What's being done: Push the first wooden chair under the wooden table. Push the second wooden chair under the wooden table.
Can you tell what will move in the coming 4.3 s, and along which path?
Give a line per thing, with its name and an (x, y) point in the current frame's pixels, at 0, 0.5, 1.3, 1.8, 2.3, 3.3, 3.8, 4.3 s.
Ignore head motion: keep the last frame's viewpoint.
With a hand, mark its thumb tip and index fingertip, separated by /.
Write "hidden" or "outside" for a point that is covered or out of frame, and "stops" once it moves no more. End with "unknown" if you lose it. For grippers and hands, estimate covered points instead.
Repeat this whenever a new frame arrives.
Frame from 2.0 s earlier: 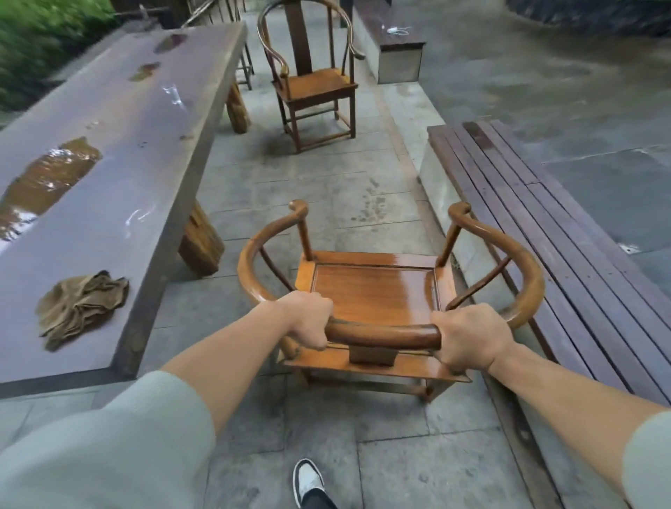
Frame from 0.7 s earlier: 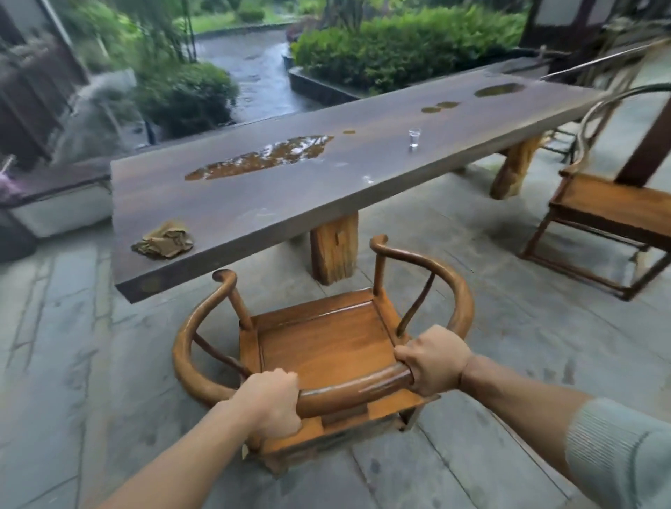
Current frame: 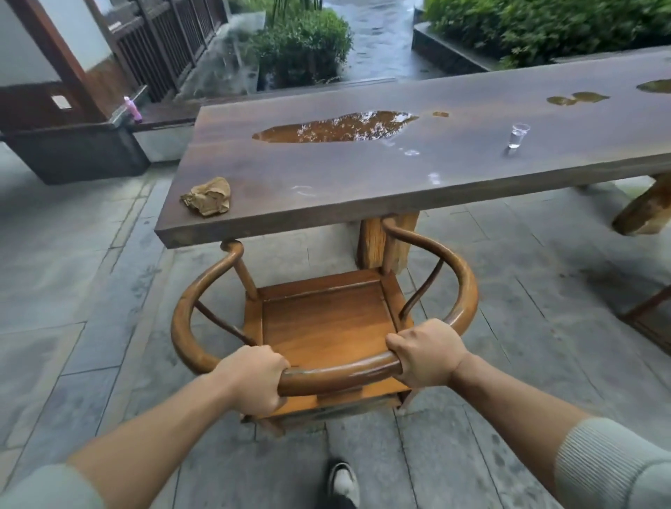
wooden horseshoe-back armchair: (323, 331) (327, 330) (382, 326) stops
wooden horseshoe-back armchair: (652, 315) (652, 315) (652, 315) (652, 315) (652, 315) (652, 315) outside outside
left hand: (279, 393)/(271, 388) (288, 412)/(289, 396) outside outside outside outside outside outside
right hand: (391, 362)/(406, 352) (395, 377)/(394, 357) outside outside outside outside outside outside

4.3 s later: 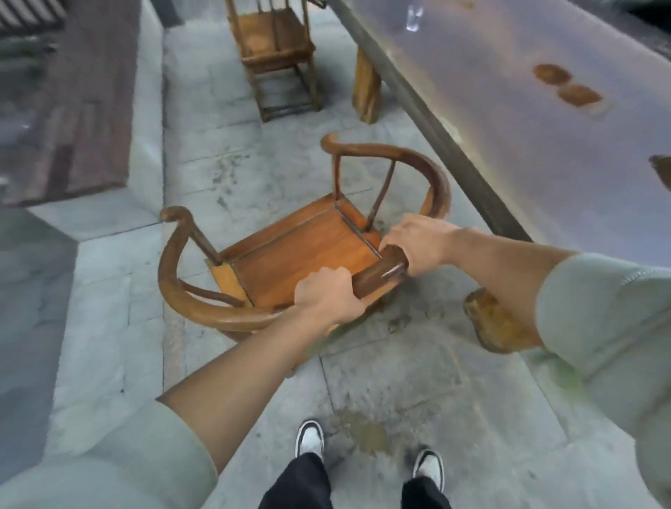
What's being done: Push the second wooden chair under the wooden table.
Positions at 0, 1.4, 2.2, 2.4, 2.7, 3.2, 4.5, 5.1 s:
wooden horseshoe-back armchair: (304, 262) (307, 263) (282, 239) (272, 235) (252, 225) (266, 197) (268, 138) (258, 95)
left hand: (365, 302)/(343, 294) (303, 317)/(280, 301) (176, 236)/(166, 217) (156, 237)/(143, 217) (133, 214)/(121, 187) (165, 155)/(165, 133) (208, 89)/(214, 74) (215, 80)/(221, 66)
right hand: (407, 273)/(384, 251) (383, 304)/(390, 289) (250, 260)/(267, 263) (203, 261)/(229, 269) (170, 251)/(187, 255) (176, 191)/(186, 198) (198, 123)/(199, 122) (210, 101)/(231, 112)

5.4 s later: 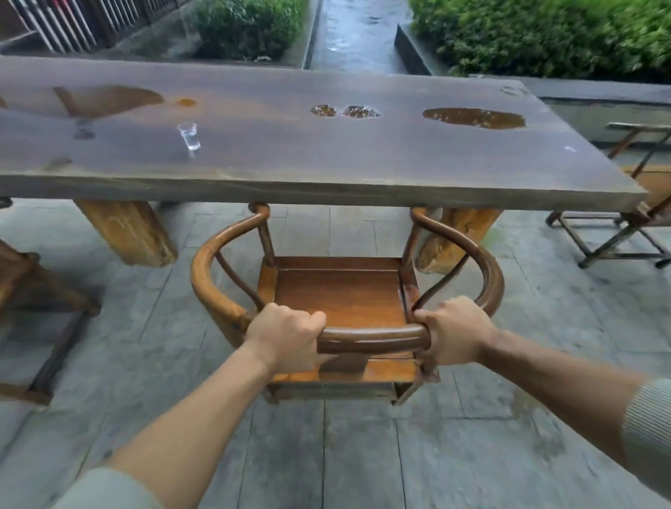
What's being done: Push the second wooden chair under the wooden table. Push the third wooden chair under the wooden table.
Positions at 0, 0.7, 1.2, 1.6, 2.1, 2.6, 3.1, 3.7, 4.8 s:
wooden horseshoe-back armchair: (339, 304) (344, 301) (369, 321) stops
wooden horseshoe-back armchair: (645, 194) (645, 194) (645, 194) (645, 194) (645, 194) (645, 194) (657, 190) (654, 190) (616, 188)
left hand: (338, 345)/(305, 333) (370, 369)/(352, 302) outside outside outside outside outside outside outside
right hand: (419, 348)/(428, 334) (419, 364)/(407, 309) outside outside outside outside outside outside outside

